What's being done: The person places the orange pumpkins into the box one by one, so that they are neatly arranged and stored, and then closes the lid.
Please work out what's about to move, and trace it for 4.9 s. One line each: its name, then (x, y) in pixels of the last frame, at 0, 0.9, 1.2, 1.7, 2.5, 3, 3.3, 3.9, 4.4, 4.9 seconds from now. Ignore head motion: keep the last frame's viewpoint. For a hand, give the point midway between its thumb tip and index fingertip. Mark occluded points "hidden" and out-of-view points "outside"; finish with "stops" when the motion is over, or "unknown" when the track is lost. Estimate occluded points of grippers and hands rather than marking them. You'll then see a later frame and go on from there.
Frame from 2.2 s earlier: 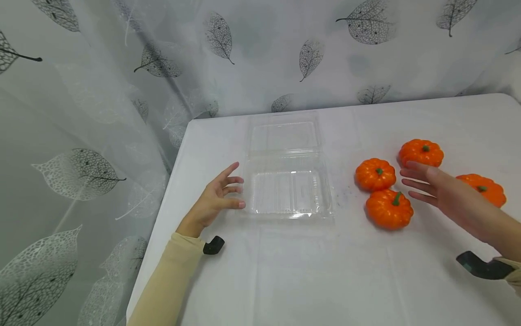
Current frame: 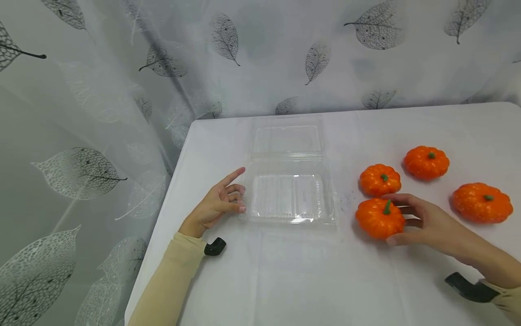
small orange pumpkin: (379, 218) (340, 187) (318, 175) (299, 163) (288, 174) (290, 185) stops
right hand: (389, 215) (353, 184) (331, 175) (312, 163) (298, 174) (299, 182) (299, 183) (301, 184) (301, 182) (310, 186)

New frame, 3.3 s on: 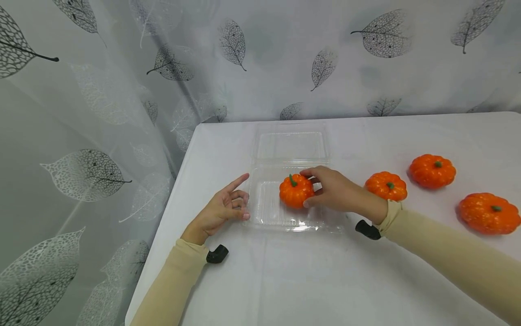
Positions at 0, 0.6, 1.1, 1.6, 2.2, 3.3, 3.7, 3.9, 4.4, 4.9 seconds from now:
small orange pumpkin: (296, 191) (296, 193) (296, 193) (296, 193) (283, 192) (275, 189) stops
right hand: (305, 188) (306, 189) (306, 187) (316, 192) (301, 196) (319, 173) (369, 154) (389, 154) (401, 164) (396, 179)

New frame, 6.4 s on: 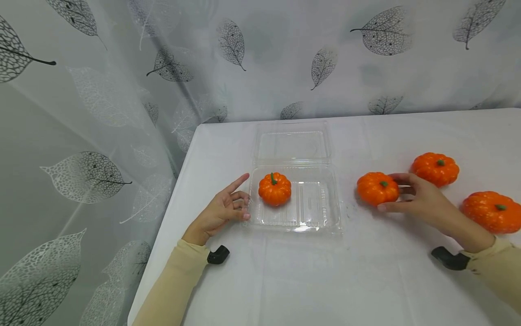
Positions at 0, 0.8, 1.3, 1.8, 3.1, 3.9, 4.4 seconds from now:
small orange pumpkin: (378, 189) (339, 177) (320, 171) (312, 177) (312, 189) stops
right hand: (387, 191) (349, 178) (330, 173) (321, 179) (322, 190) (321, 189) (325, 186)

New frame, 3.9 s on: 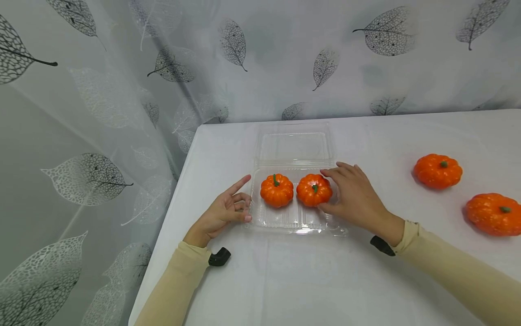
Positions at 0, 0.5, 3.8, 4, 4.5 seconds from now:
oval orange pumpkin: (495, 214) (495, 214) (472, 211) (449, 209) (398, 206)
right hand: (324, 190) (328, 187) (471, 205) (451, 207) (402, 202)

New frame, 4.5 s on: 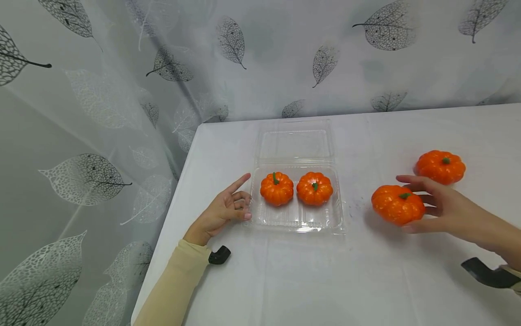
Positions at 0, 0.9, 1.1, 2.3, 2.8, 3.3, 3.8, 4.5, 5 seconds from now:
oval orange pumpkin: (398, 205) (320, 210) (312, 207) (280, 211) (279, 212) (276, 213) stops
right hand: (403, 200) (331, 205) (323, 201) (291, 208) (287, 210) (284, 213) (289, 212) (285, 216) (285, 217)

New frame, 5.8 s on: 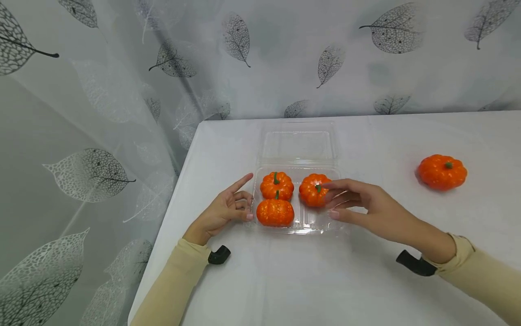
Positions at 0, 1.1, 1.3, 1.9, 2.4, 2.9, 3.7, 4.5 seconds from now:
oval orange pumpkin: (443, 172) (443, 172) (443, 172) (443, 172) (443, 172) (425, 179) (388, 193) (352, 206)
right hand: (330, 200) (467, 144) (464, 150) (451, 165) (448, 170) (427, 176) (394, 190) (362, 201)

